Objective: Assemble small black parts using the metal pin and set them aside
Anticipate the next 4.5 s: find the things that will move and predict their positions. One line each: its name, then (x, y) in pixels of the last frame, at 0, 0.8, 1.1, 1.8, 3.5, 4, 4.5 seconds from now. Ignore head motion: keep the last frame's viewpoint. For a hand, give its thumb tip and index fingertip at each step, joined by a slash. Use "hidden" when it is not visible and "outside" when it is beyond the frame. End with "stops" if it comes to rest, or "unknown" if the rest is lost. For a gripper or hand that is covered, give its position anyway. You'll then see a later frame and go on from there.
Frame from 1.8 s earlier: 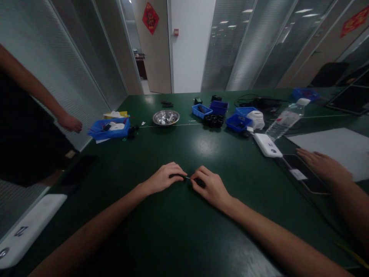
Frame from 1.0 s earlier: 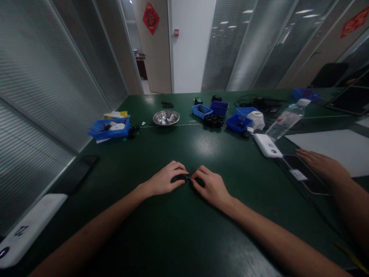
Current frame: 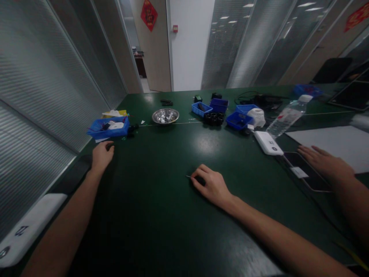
small black plastic part: (110, 145) (105, 147) (104, 147) (100, 145) (102, 148) stops
left hand: (112, 147)/(112, 143) (109, 147)/(108, 144) (109, 146)/(108, 144) (100, 144)/(101, 141) (106, 147)/(103, 147) (105, 148)/(103, 146) (104, 148)/(106, 145)

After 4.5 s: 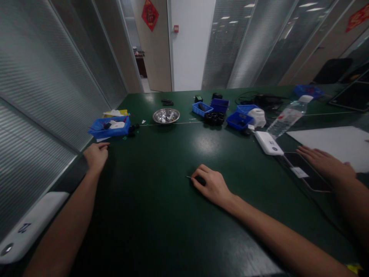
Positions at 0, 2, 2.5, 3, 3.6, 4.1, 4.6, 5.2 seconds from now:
thin metal pin tool: (190, 177) (189, 178) (190, 176) (188, 175) (188, 175) (192, 168) stops
small black plastic part: (104, 146) (116, 145) (176, 167) (178, 172) (178, 176) (179, 176) (182, 170) (118, 146)
left hand: (106, 147)/(108, 144) (118, 146)/(120, 143) (180, 169)/(183, 163) (181, 177)/(185, 172) (183, 181)/(189, 175) (183, 179)/(186, 176) (182, 173)/(190, 169) (120, 147)/(122, 142)
right hand: (194, 179)/(193, 179) (194, 180)/(194, 180) (195, 178)/(194, 178) (194, 178)/(192, 177) (192, 178)/(190, 178) (198, 170)/(197, 171) stops

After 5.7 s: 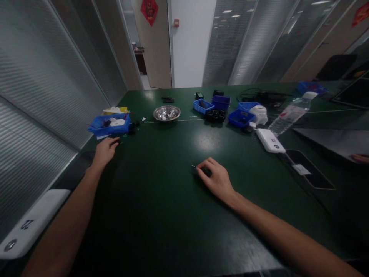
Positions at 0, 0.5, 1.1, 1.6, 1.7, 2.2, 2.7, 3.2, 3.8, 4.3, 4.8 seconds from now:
left hand: (117, 143)/(118, 138) (123, 144)/(123, 142) (115, 145)/(114, 141) (113, 143)/(113, 140) (113, 144)/(112, 140) (112, 144)/(111, 139) (112, 144)/(111, 140) (111, 143)/(112, 141) (112, 144)/(111, 139) (112, 143)/(114, 142) (115, 144)/(118, 143)

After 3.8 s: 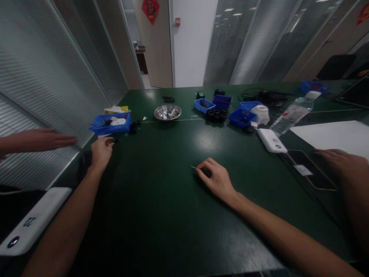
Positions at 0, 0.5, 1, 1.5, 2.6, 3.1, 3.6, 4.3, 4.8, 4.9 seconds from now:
small black plastic part: (112, 142) (112, 142) (116, 143) (181, 169) (180, 170) (180, 170) (182, 172) (181, 171) (192, 166) (187, 164)
left hand: (113, 144)/(112, 139) (113, 142)/(115, 141) (116, 143)/(119, 143) (182, 171)/(188, 170) (186, 172)/(190, 171) (186, 172)/(191, 170) (186, 174)/(193, 170) (185, 174)/(189, 170) (193, 168)/(197, 166) (189, 167)/(193, 165)
right hand: (199, 170)/(199, 171) (199, 170)/(198, 171) (198, 171)/(198, 172) (196, 173)/(197, 172) (198, 176)/(197, 175) (198, 177)/(196, 176) (197, 177)/(195, 177) (203, 166)/(202, 168) stops

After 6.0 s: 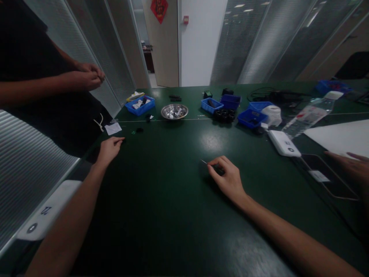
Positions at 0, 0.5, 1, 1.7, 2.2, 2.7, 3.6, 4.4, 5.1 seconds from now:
thin metal pin tool: (205, 162) (205, 163) (205, 163) (204, 163) (204, 163) (204, 165) (202, 175) (198, 177) (205, 166)
small black plastic part: (121, 142) (118, 141) (117, 141) (117, 141) (117, 141) (142, 143) (189, 173) (187, 174) (190, 176)
left hand: (122, 142)/(124, 139) (120, 141)/(123, 138) (120, 143)/(120, 137) (119, 142)/(120, 139) (120, 143)/(120, 140) (147, 146)/(147, 143) (195, 177)/(195, 174) (196, 179)/(196, 176) (197, 180)/(197, 177)
right hand: (211, 166)/(210, 168) (211, 167)/(210, 169) (211, 167)/(209, 169) (210, 168)/(209, 169) (210, 168)/(210, 169) (210, 169)/(209, 169) (209, 178)/(208, 177) (204, 180)/(202, 179) (209, 170)/(210, 171)

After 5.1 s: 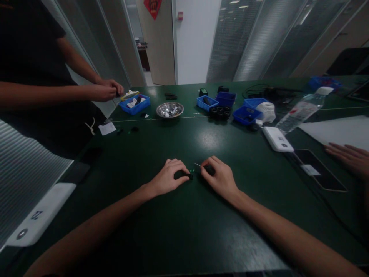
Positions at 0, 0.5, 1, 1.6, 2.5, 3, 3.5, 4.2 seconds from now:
small black plastic part: (183, 175) (183, 168) (147, 144) (114, 141) stops
left hand: (190, 179)/(190, 175) (186, 170)/(190, 167) (150, 146)/(153, 142) (116, 140)/(119, 138) (113, 141)/(113, 136) (114, 141)/(113, 136) (113, 142)/(112, 138) (113, 140)/(115, 138)

